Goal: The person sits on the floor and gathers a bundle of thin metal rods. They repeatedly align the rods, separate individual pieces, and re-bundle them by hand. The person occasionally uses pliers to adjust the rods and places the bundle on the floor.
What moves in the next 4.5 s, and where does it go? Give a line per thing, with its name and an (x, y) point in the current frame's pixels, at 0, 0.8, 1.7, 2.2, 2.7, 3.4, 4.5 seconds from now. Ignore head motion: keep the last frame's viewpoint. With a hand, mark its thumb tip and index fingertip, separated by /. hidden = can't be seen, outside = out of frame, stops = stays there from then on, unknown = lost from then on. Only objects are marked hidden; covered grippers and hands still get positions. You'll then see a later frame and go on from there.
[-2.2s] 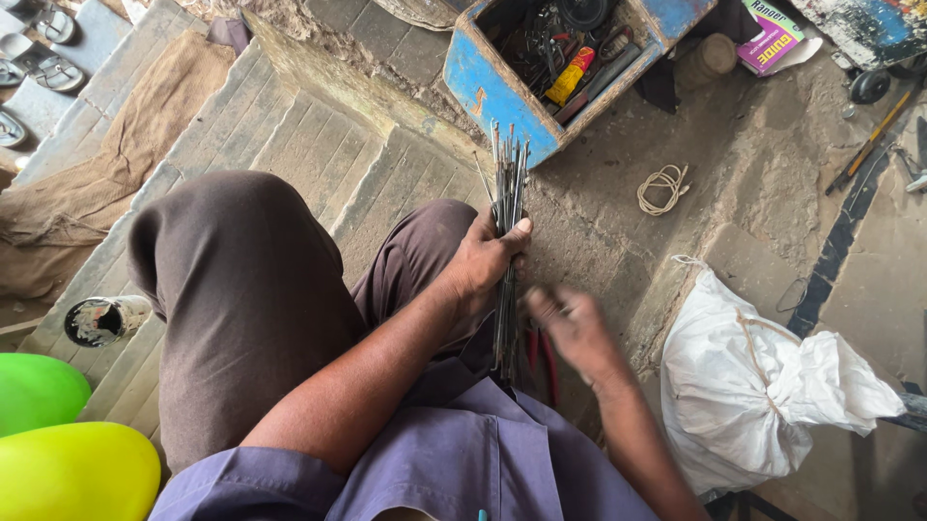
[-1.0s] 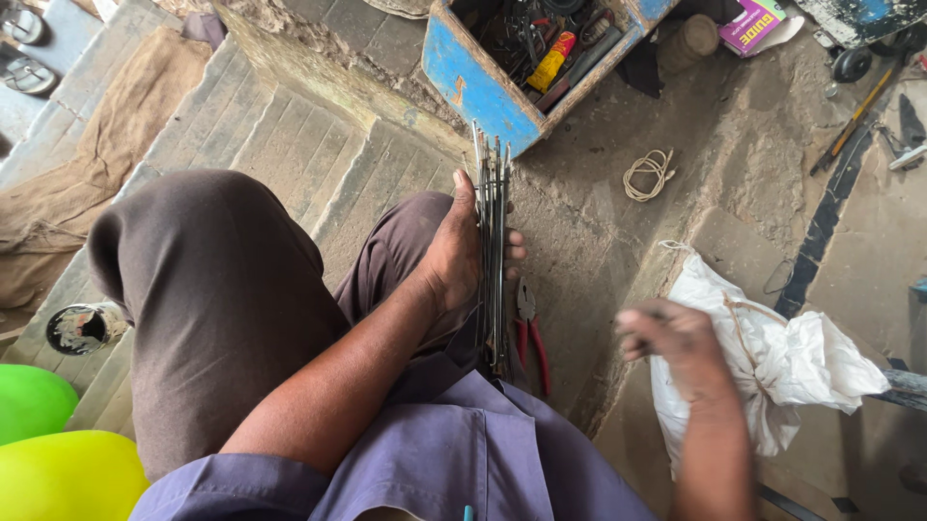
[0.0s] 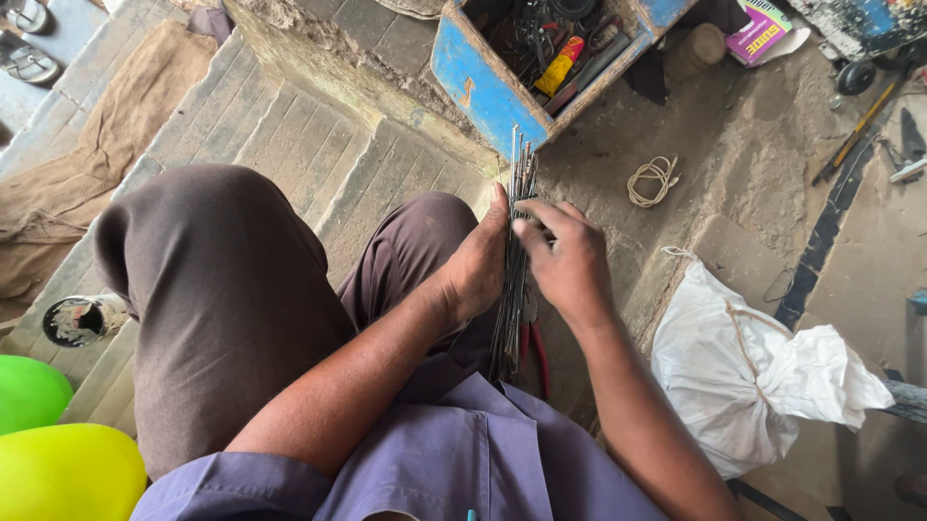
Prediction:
bundle of thin metal rods: (513, 260) (502, 259) (508, 266) (518, 260) (474, 253) (484, 251) (485, 251)
single thin metal rod: hidden (645, 275) (623, 247) (611, 273) (575, 241) (568, 223) (580, 233)
left hand: (491, 191)/(544, 211) (525, 233)/(520, 215) (542, 275)/(532, 234) (545, 275)/(536, 237) (527, 237)/(520, 229) (525, 230)/(516, 241) (520, 227)/(520, 241)
right hand: (523, 225)/(526, 203) (731, 185)/(723, 184) (653, 223)/(659, 203) (606, 282)/(611, 270) (587, 245)/(580, 249) (598, 227)/(587, 230) (594, 229)/(562, 208)

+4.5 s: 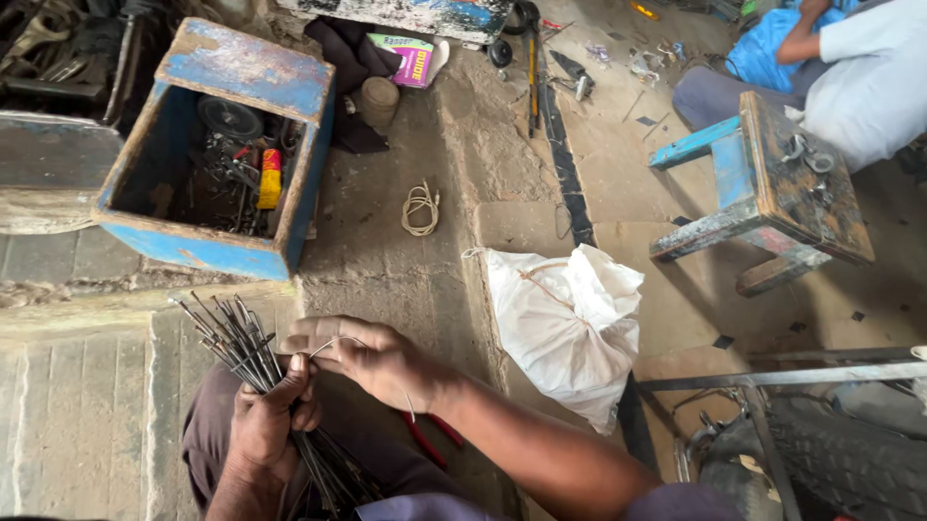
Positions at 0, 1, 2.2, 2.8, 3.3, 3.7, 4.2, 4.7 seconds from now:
bundle of thin metal rods: (287, 405) (301, 408) (321, 384) (320, 386) (309, 382) (304, 399) (304, 395) (306, 390)
single thin metal rod: (330, 344) (575, 208) hidden hidden hidden hidden hidden hidden
left hand: (305, 360)/(314, 370) (319, 359)/(319, 355) (270, 349)/(320, 344) (302, 352)/(302, 335) (304, 354)/(291, 343) (298, 352)/(291, 338) (294, 352)/(287, 345) (330, 360)/(294, 336)
right hand: (334, 336)/(305, 334) (596, 173)/(568, 190) (344, 428)/(351, 403) (351, 419)/(348, 419) (341, 442)/(335, 429) (335, 442)/(341, 459) (346, 441)/(360, 457) (294, 368)/(302, 358)

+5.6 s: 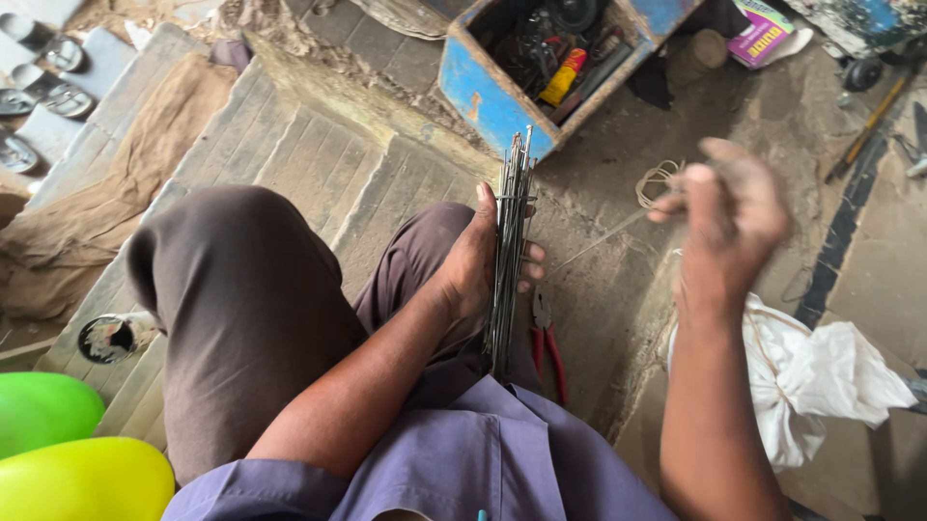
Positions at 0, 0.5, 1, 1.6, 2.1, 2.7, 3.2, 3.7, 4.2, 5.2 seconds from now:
bundle of thin metal rods: (507, 258) (490, 254) (515, 261) (531, 267) (535, 270) (537, 275) (537, 268) (566, 233) (512, 235) (489, 221)
single thin metal rod: (630, 221) (550, 350) hidden hidden hidden hidden hidden hidden hidden hidden
left hand: (476, 187)/(535, 209) (499, 213)/(505, 197) (537, 249)/(547, 223) (552, 279)/(567, 258) (565, 273)/(549, 279) (559, 274)/(552, 275) (571, 293)/(574, 289) (603, 246)/(586, 275) (524, 193)/(526, 208) (480, 170)/(485, 177)
right hand: (698, 169)/(707, 148) (512, 359)/(511, 343) (556, 237)/(557, 235) (631, 179)/(616, 162) (631, 177)/(602, 141) (583, 202)/(588, 191) (623, 162)/(629, 159) (578, 197)/(600, 166) (523, 292)/(533, 237) (536, 277)/(515, 283)

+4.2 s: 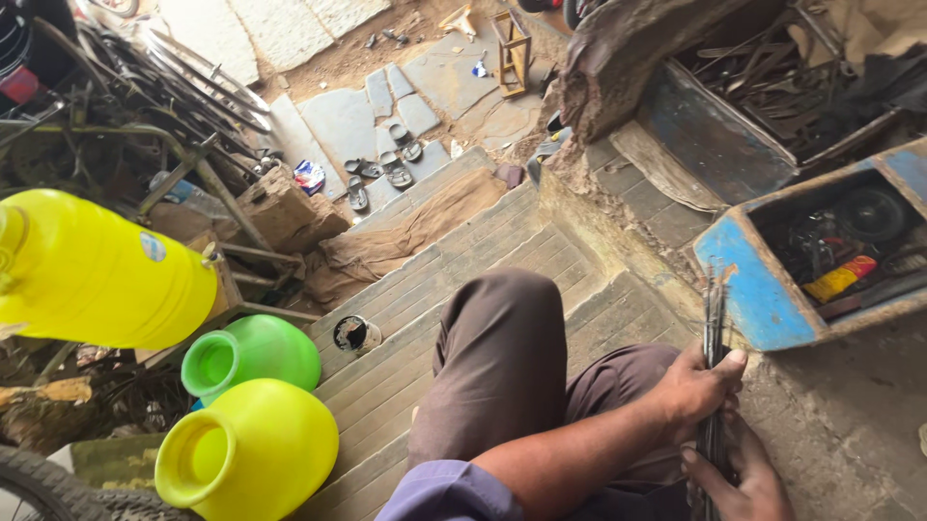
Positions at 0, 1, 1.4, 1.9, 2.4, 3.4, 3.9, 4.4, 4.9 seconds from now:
bundle of thin metal rods: (711, 398) (707, 370) (701, 371) (710, 383) (724, 408) (725, 415) (705, 416) (717, 423) (728, 429)
single thin metal rod: hidden hidden hidden hidden hidden outside (809, 494) (770, 437) (779, 447)
left hand: (746, 365)/(740, 380) (717, 324)/(717, 332) (705, 323)/(719, 325) (725, 354)/(727, 353) (746, 396)/(755, 391) (756, 414)/(766, 410) (752, 437)/(748, 408) (756, 461)/(759, 422) (759, 464)/(767, 432)
right hand: (699, 460)/(731, 413) (740, 445)/(709, 439) (735, 445)/(714, 437) (716, 442)/(729, 424) (763, 426)/(777, 428) outside (857, 476)/(855, 468) (829, 426)/(822, 415) (833, 417)/(836, 403)

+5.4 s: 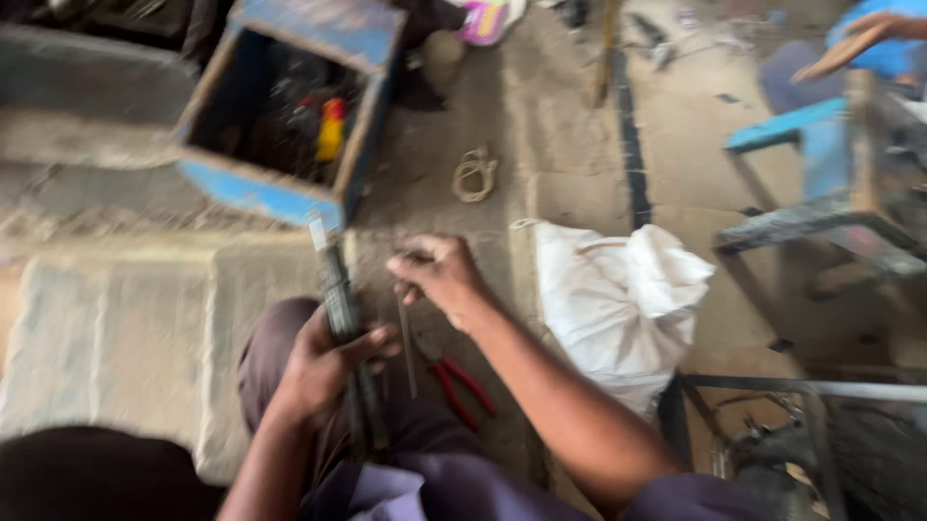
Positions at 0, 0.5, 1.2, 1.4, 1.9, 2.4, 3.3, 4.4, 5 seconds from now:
single thin metal rod: (404, 321) (392, 304) hidden hidden hidden hidden hidden hidden hidden
left hand: (394, 325)/(386, 298) (390, 333)/(384, 304) (353, 318)/(358, 310) (343, 314)/(355, 318) (356, 307)/(368, 312) (330, 297)/(338, 282) (337, 296)/(345, 308) (370, 306)/(375, 300) (381, 326)/(389, 312)
right hand: (398, 263)/(399, 246) (388, 264)/(388, 249) (640, 116)/(661, 96) (487, 254)/(484, 236) (407, 339)/(405, 335) (364, 376)/(373, 380) (362, 411)/(375, 429) (382, 351)/(411, 356) (392, 297)/(387, 299)

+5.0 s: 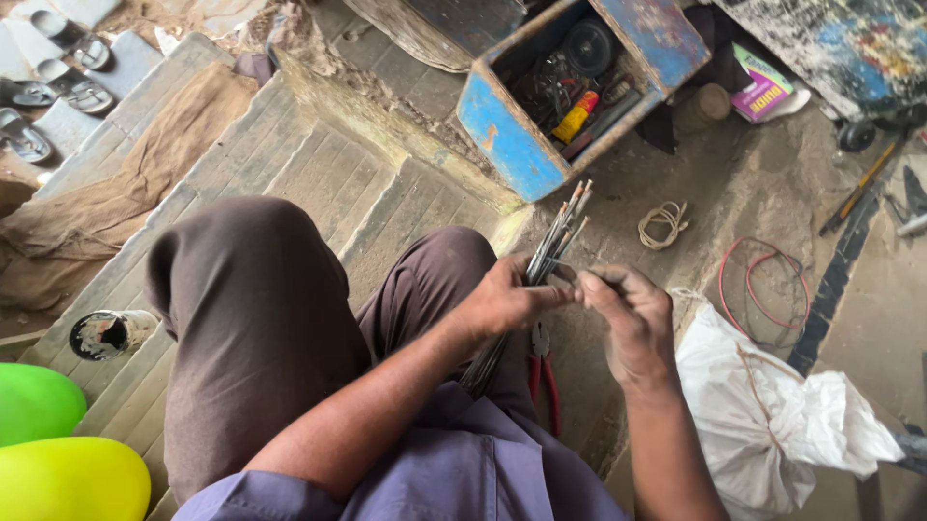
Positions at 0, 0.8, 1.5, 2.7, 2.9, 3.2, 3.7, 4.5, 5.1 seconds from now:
bundle of thin metal rods: (523, 292) (511, 294) (501, 287) (501, 301) (491, 280) (534, 297) (529, 299) (522, 294) (522, 295)
left hand: (568, 292)/(575, 285) (513, 237)/(544, 254) (489, 218)/(520, 239) (525, 245)/(523, 246) (525, 240)/(522, 245) (565, 281)/(559, 286) (575, 285)/(563, 292) (557, 276)/(556, 256) (556, 290)/(543, 256)
right hand: (604, 275)/(593, 274) (527, 273)/(536, 268) (512, 321)/(512, 322) (522, 286)/(536, 271) (534, 308)/(541, 297) (648, 237)/(619, 189) (592, 265)/(593, 247) (555, 271)/(561, 255) (582, 276)/(581, 283)

